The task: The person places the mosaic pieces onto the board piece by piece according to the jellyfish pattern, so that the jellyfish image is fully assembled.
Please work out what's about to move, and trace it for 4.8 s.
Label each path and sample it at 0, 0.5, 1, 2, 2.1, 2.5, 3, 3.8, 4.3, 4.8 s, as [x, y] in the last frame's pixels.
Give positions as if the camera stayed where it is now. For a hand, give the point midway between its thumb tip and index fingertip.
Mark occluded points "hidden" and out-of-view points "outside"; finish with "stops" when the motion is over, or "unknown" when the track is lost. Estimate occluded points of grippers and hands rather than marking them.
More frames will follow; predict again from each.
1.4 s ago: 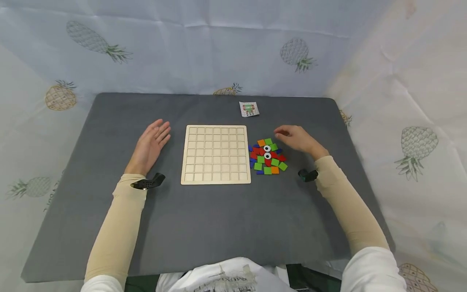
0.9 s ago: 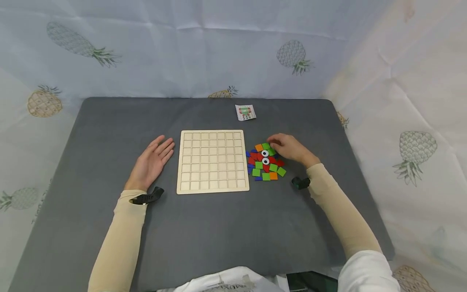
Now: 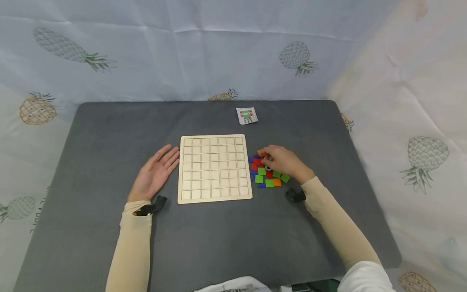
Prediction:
red quarter-circle tile: [261, 163] [261, 163] [263, 162] [261, 152] [261, 151] [260, 147] [252, 141] [238, 138] [234, 143] [231, 146]
right hand: [261, 161] [263, 165] [263, 165] [265, 162] [265, 157] [260, 146] [253, 139] [239, 136] [234, 141] [231, 144]

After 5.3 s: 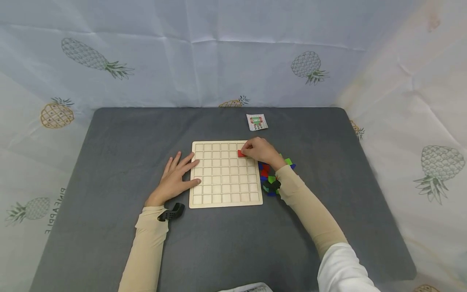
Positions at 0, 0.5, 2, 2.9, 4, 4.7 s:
right hand: [241, 152] [242, 154] [287, 144] [293, 151] [282, 154] [280, 156]

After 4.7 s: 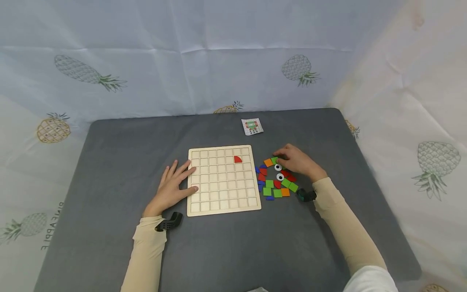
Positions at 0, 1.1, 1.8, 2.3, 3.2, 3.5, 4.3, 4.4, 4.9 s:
green square tile: [275, 160] [277, 156] [267, 146] [253, 141] [232, 142] [229, 149] [229, 158] stops
right hand: [276, 159] [279, 154] [270, 145] [255, 139] [233, 140] [230, 146] [228, 155] stops

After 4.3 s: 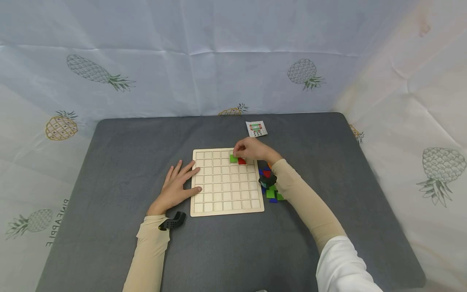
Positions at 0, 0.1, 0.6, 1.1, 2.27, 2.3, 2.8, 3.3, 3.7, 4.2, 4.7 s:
right hand: [233, 156] [233, 157] [233, 159] [232, 159] [250, 146] [252, 146] [270, 148] [277, 154] [285, 158] [291, 162] [292, 166]

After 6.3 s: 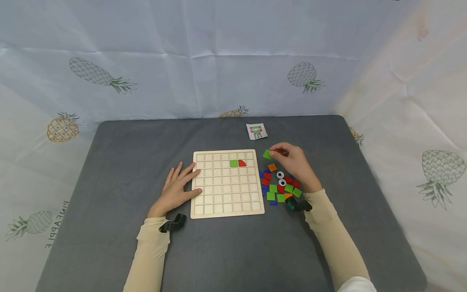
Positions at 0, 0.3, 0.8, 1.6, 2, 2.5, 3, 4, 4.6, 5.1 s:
green square tile: [268, 154] [260, 150] [244, 149] [230, 152] [227, 158] [225, 163] stops
right hand: [270, 152] [264, 148] [247, 147] [230, 151] [227, 155] [224, 160] [224, 161] [230, 154] [247, 154] [266, 165]

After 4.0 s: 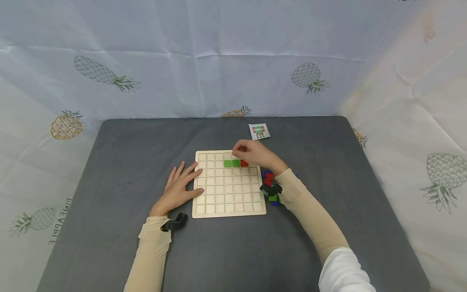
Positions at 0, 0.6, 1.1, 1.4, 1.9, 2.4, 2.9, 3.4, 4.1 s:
green square tile: [275, 189] [275, 189] [275, 189] [275, 189] [275, 189] [275, 189] [275, 189] [275, 188] [271, 175]
right hand: [232, 154] [250, 155] [269, 165] [275, 172] [277, 183] [277, 189] [277, 191] [277, 189] [273, 175]

